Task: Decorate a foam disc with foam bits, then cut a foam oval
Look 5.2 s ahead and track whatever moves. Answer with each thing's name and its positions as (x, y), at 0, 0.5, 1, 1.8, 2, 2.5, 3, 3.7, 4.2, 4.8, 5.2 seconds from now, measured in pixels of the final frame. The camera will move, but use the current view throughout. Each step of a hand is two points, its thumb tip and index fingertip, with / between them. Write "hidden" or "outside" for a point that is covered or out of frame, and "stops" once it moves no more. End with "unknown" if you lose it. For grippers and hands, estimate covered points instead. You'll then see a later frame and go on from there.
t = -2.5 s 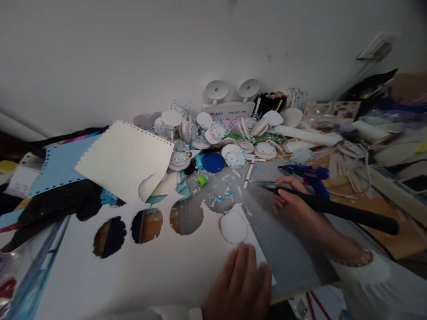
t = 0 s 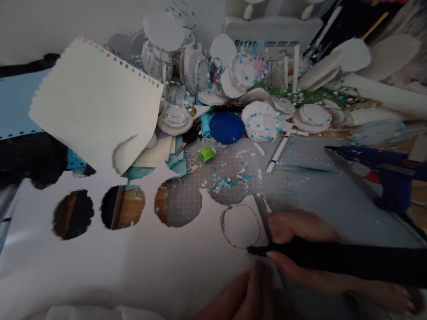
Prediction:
black craft knife: (340, 260) (345, 234) (347, 225) (332, 202) (328, 196) (324, 188) (323, 189) (332, 189) (346, 178) (310, 179) (308, 179)
right hand: (270, 254)/(287, 250) (274, 250)/(286, 238) (277, 246)/(289, 233) (267, 246)/(272, 229) (265, 240)/(271, 225) (274, 228)/(279, 216) (271, 231)/(276, 219) (268, 235)/(274, 222) (279, 216)/(285, 204) (273, 225)/(273, 210) (271, 223)/(272, 210)

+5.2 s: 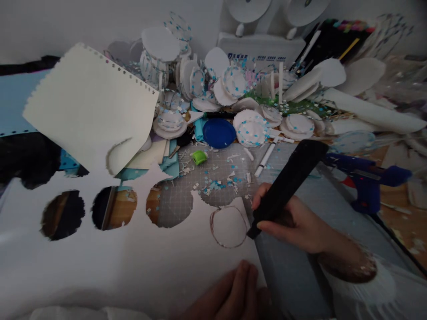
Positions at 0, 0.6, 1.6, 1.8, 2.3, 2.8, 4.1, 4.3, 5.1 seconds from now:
black craft knife: (288, 182) (288, 178) (332, 206) (315, 214) (308, 238) (318, 267) (302, 272) (302, 271) (299, 277)
left hand: (246, 304)/(265, 289) (249, 308)/(263, 291) (258, 306)/(262, 286) (255, 310)/(264, 278) (200, 224)/(187, 200) (207, 229)/(190, 218) (207, 229)/(193, 215) stops
right hand: (255, 224)/(257, 211) (265, 210)/(260, 201) (274, 186)/(264, 180) (254, 187)/(252, 183) (233, 202)/(245, 203) (240, 210)/(243, 205) (230, 215)/(233, 230) (231, 216)/(234, 230) (227, 221)/(228, 231)

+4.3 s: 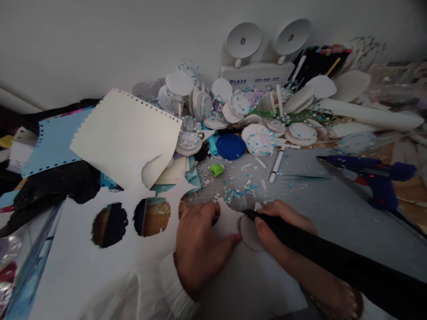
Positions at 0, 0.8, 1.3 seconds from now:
black craft knife: (334, 260) (332, 266) (310, 270)
left hand: (233, 234)/(220, 223) (234, 234)/(221, 221) (222, 215)/(223, 221)
right hand: (258, 218)/(263, 230) (255, 223)/(257, 232) (253, 229)/(257, 231)

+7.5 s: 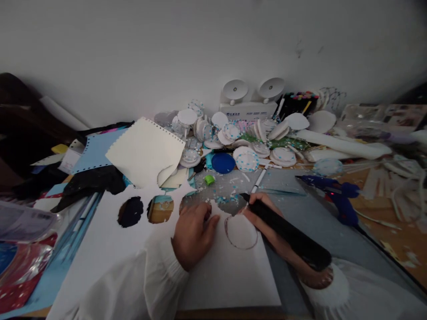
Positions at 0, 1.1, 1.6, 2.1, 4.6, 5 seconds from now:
black craft knife: hidden (302, 229) (304, 213) (299, 216) (293, 231) (301, 217)
left hand: (217, 216)/(213, 218) (240, 267)/(248, 227) (235, 261)/(246, 226) (233, 260)/(246, 224) (241, 265)/(246, 224) (240, 253)/(244, 231)

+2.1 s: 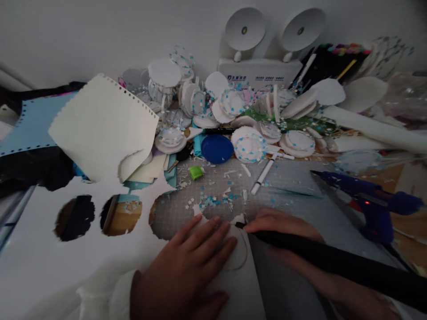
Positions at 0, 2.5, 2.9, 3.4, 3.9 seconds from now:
black craft knife: (334, 260) (318, 280) (334, 259) (325, 230) (345, 234)
left hand: (217, 289)/(239, 242) (227, 301)/(240, 243) (227, 290)/(237, 253) (223, 283)/(231, 246) (217, 266)/(195, 222)
right hand: (267, 244)/(252, 233) (279, 254)/(261, 250) (270, 224)/(264, 207) (269, 219)/(261, 212) (280, 207)/(273, 209)

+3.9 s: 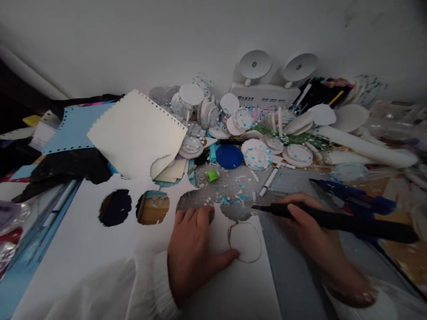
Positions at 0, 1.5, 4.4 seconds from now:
black craft knife: (337, 222) (357, 243) (412, 308)
left hand: (233, 253)/(214, 216) (236, 253)/(215, 222) (265, 296)/(251, 226)
right hand: (286, 203)/(281, 206) (299, 219)/(295, 221) (353, 263)/(333, 233)

